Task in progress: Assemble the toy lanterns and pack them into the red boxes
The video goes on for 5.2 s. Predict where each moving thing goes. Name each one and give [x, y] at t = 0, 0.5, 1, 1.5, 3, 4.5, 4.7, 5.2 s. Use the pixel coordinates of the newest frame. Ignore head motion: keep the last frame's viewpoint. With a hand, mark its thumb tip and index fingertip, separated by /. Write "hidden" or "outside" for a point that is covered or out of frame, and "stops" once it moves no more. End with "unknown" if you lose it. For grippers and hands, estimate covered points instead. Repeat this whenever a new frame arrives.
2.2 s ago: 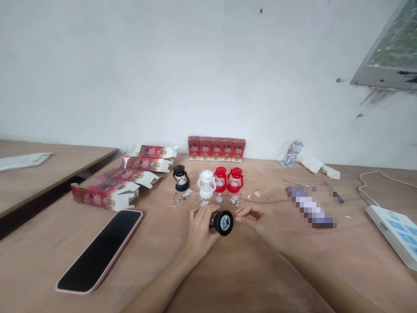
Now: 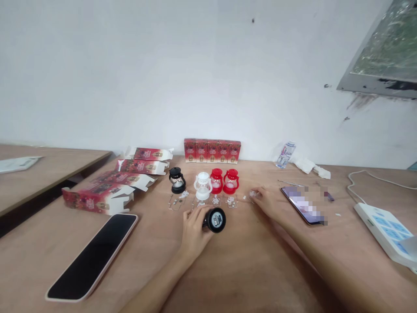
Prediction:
black toy lantern: [214, 220] [214, 221] [214, 221] [214, 221] [214, 224] [218, 231] [217, 229] [217, 227]
small white battery cover: [253, 194] [227, 211] [217, 218] [216, 222] [218, 223] [223, 233] [223, 231] [223, 229]
left hand: [214, 222]/[214, 212] [216, 222]/[215, 212] [217, 223]/[215, 213] [217, 223]/[216, 213] [216, 222]/[215, 215] [216, 224]/[222, 220] [212, 223]/[221, 218] [210, 222]/[221, 216]
right hand: [253, 195]/[250, 192] [228, 209]/[224, 200] [222, 218]/[225, 218] [224, 214]/[217, 219] [229, 222]/[220, 227] [251, 198]/[247, 196] [252, 197]/[247, 193] [246, 197]/[243, 194]

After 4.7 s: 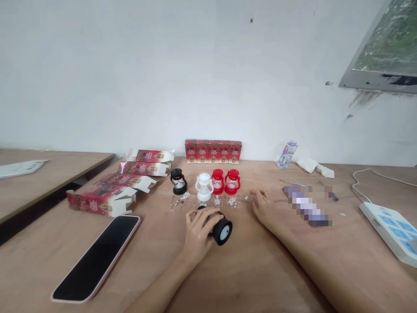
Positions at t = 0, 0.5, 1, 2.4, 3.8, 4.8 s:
black toy lantern: [219, 230] [219, 227] [217, 225] [217, 224] [214, 221] [220, 228]
small white battery cover: [224, 232] [224, 230] [221, 226] [220, 224] [219, 221] [228, 231]
left hand: [214, 223]/[222, 219] [212, 223]/[222, 217] [213, 223]/[219, 215] [212, 222]/[218, 214] [213, 220]/[216, 213] [218, 224]/[223, 217]
right hand: [253, 197]/[249, 193] [248, 197]/[244, 194] [250, 202]/[244, 197] [237, 206]/[243, 213] [229, 230]/[216, 227] [230, 222]/[231, 216]

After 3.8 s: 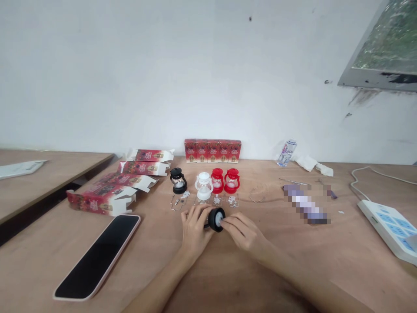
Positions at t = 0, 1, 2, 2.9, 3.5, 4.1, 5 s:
black toy lantern: [214, 219] [220, 226] [277, 198] stops
white toy lantern: [204, 186] [204, 186] [204, 185] [244, 204] [240, 212] [237, 216] [232, 214]
small white battery cover: [219, 219] [228, 229] hidden hidden hidden hidden hidden
left hand: [214, 219]/[216, 212] [218, 222]/[223, 216] [207, 183]/[200, 177] [202, 198]/[202, 199] [219, 203]/[220, 204] [227, 217]/[231, 216] [218, 212]/[222, 208]
right hand: [229, 228]/[217, 226] [230, 220]/[231, 215] [272, 207]/[290, 193] [240, 213]/[239, 201] [230, 222]/[237, 206] [230, 223]/[235, 206] [233, 222]/[236, 201]

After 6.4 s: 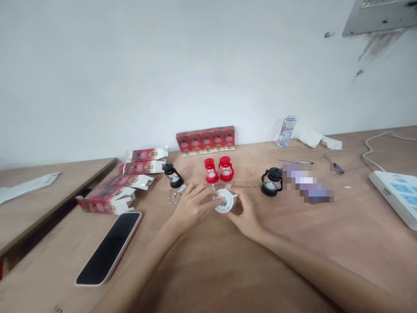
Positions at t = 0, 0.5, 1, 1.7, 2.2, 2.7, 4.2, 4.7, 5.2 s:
small white battery cover: [198, 197] [198, 197] [198, 197] [198, 197] [198, 197] [198, 197] [203, 197] [212, 195] [221, 198]
left hand: [215, 199]/[223, 199] [191, 204]/[193, 201] [192, 201]/[191, 201] [214, 205]/[223, 204] [210, 211]/[224, 203] [193, 200]/[201, 188] [208, 195]/[203, 199] [216, 198]/[211, 197] [223, 206]/[224, 205]

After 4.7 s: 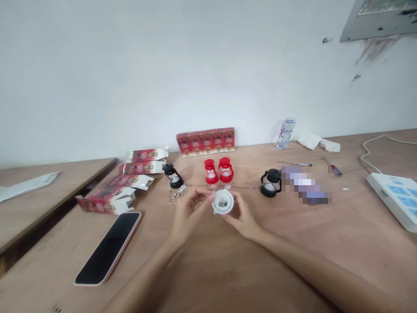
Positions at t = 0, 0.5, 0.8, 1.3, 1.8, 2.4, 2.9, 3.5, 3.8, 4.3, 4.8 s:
small white battery cover: [212, 195] [220, 198] [223, 196] [220, 198] [218, 199] [221, 203] [219, 206] [220, 208] stops
left hand: [215, 198]/[211, 197] [222, 206]/[224, 205] [219, 208]/[224, 199] [214, 206]/[209, 216] [218, 198]/[222, 195] [220, 199]/[223, 201] [217, 200]/[223, 205] [220, 201]/[225, 205] [219, 200]/[224, 205] [219, 201]/[226, 203] [221, 201]/[228, 206]

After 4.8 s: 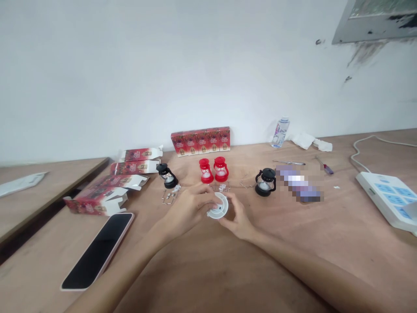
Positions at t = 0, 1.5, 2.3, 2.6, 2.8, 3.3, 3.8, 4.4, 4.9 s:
white toy lantern: [218, 205] [215, 214] [214, 217] [216, 210] [216, 211] [216, 212] [226, 196] [222, 199] [220, 204]
small white battery cover: [217, 206] [214, 214] [213, 217] [216, 209] [216, 210] [216, 211] [227, 195] [222, 198] [220, 204]
left hand: [215, 201]/[222, 206] [211, 208]/[216, 212] [217, 211]/[216, 205] [220, 213]/[220, 199] [220, 211]/[220, 200] [219, 211]/[218, 197] [193, 194]/[197, 195] [197, 189]/[198, 190] [209, 208]/[215, 208]
right hand: [218, 217]/[219, 197] [214, 223]/[217, 201] [213, 226]/[216, 205] [217, 220]/[219, 201] [218, 221]/[219, 201] [218, 221]/[219, 200] [222, 207]/[229, 192] [221, 210]/[225, 194] [220, 214]/[223, 197]

